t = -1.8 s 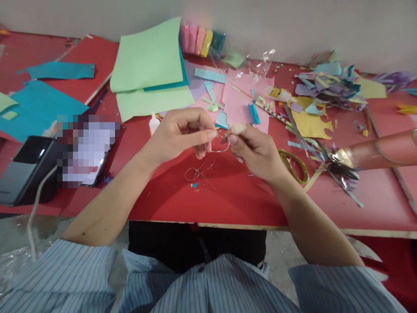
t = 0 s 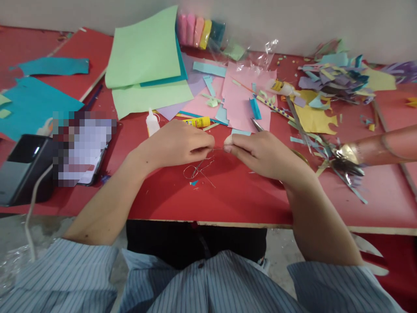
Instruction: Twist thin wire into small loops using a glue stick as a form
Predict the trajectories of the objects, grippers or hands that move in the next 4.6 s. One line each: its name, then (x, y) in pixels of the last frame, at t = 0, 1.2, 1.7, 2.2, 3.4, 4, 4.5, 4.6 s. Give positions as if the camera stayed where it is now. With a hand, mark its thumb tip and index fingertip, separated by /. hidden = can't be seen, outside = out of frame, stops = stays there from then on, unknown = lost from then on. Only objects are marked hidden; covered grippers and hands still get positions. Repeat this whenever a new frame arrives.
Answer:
thin silver wire loop: (215, 151) (219, 148) (228, 166) (227, 169) (227, 165) (226, 168) (224, 176) (221, 175)
left hand: (203, 147)/(201, 154) (217, 141)/(212, 145) (231, 158)/(223, 160) (231, 161)/(221, 161) (227, 155)/(221, 156) (228, 159)/(219, 159) (226, 167)/(218, 169) (224, 168)/(218, 170)
right hand: (227, 148)/(234, 156) (279, 107)/(269, 112) (269, 118)/(252, 129) unknown

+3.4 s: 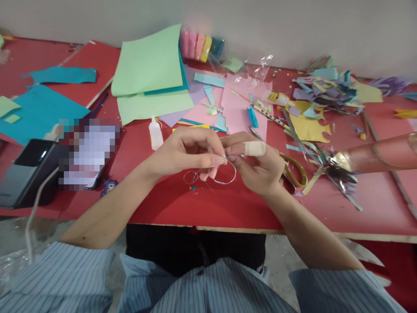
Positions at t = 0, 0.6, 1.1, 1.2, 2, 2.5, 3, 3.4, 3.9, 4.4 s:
thin silver wire loop: (226, 171) (225, 174) (222, 181) (220, 181) (214, 175) (212, 179) (214, 176) (217, 175) (217, 174) (216, 164)
left hand: (226, 162)/(220, 163) (226, 166)/(218, 166) (225, 173)/(218, 175) (223, 174)/(217, 176) (213, 168)/(211, 174) (212, 174)/(209, 178) (215, 170)/(212, 173) (222, 168)/(215, 167) (221, 169)/(215, 170) (217, 155)/(211, 157)
right hand: (226, 157)/(223, 157) (224, 159)/(221, 162) (225, 162)/(222, 162) (225, 162)/(223, 161) (226, 159)/(229, 164) (223, 161)/(224, 163) (224, 159)/(222, 155) (225, 157)/(223, 154) (227, 153)/(221, 158) (240, 143)/(226, 141)

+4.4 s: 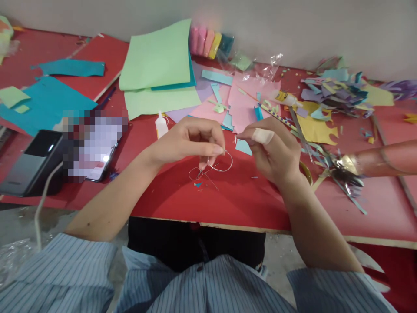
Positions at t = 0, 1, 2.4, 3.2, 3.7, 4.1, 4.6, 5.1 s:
thin silver wire loop: (223, 161) (220, 156) (225, 139) (226, 138) (223, 136) (223, 139) stops
left hand: (226, 152)/(219, 154) (222, 149)/(217, 151) (221, 137)/(217, 142) (223, 134)/(216, 138) (220, 133)/(215, 136) (218, 137)/(216, 137) (219, 139)/(217, 141) (219, 136)/(219, 138)
right hand: (248, 141)/(235, 139) (234, 152)/(231, 154) (237, 141)/(233, 142) (241, 140)/(232, 135) (242, 136)/(238, 138) (239, 141)/(238, 147) (228, 145)/(225, 141) (231, 139)/(240, 152)

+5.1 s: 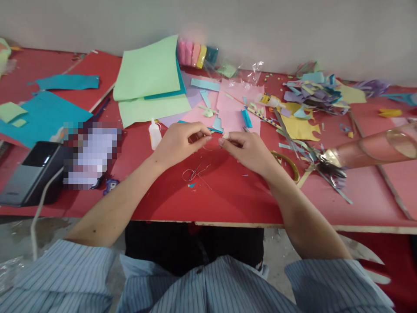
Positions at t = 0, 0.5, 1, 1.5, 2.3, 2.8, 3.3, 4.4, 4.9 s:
right hand: (220, 140)/(229, 152) (221, 147)/(231, 155) (221, 139)/(222, 150) (216, 136)/(220, 148) (215, 139)/(219, 152) (215, 139)/(217, 151) (212, 141)/(217, 153) (220, 141)/(217, 144) (220, 144)/(219, 148)

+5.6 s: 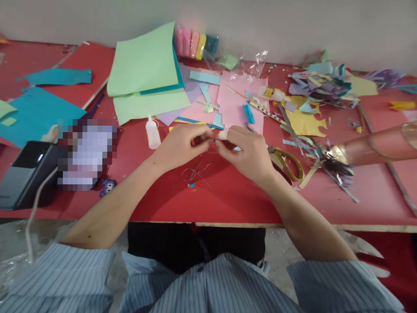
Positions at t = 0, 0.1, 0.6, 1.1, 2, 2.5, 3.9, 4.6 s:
thin silver wire loop: (213, 145) (213, 145) (212, 146) (211, 146) (214, 145) (213, 146) (208, 135) (207, 134)
left hand: (209, 141)/(211, 146) (209, 141)/(211, 146) (211, 142)/(211, 148) (214, 141)/(210, 148) (209, 138)/(213, 141) (207, 143)/(210, 145) (198, 126)/(199, 136) (199, 128)/(199, 135)
right hand: (221, 143)/(218, 148) (221, 143)/(218, 147) (219, 142)/(216, 147) (218, 142)/(218, 148) (221, 141)/(218, 146) (220, 142)/(220, 149) (212, 144)/(217, 154) (213, 145)/(218, 153)

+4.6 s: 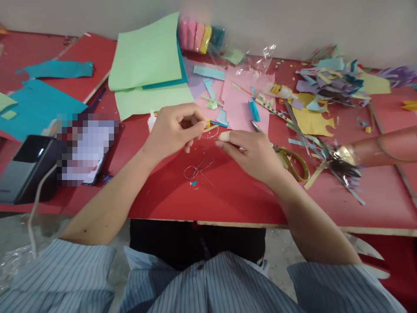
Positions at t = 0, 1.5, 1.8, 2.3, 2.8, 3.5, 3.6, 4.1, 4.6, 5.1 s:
thin silver wire loop: (211, 131) (214, 131) (214, 131) (216, 131) (215, 132) (216, 132) (216, 132) (216, 127) (218, 131) (221, 132)
left hand: (203, 125)/(203, 132) (208, 125)/(202, 133) (207, 123)/(204, 134) (207, 123)/(204, 134) (206, 121)/(204, 131) (207, 122)/(207, 132) (207, 122)/(207, 132) (208, 119)/(206, 130) (213, 124)/(209, 132) (216, 124)/(210, 133)
right hand: (217, 143)/(221, 151) (224, 139)/(223, 140) (221, 141)/(223, 147) (217, 145)/(218, 151) (216, 145)/(215, 147) (214, 143)/(215, 145) (214, 143)/(217, 145) (216, 140)/(210, 135) (218, 141)/(214, 138) (223, 138)/(215, 141)

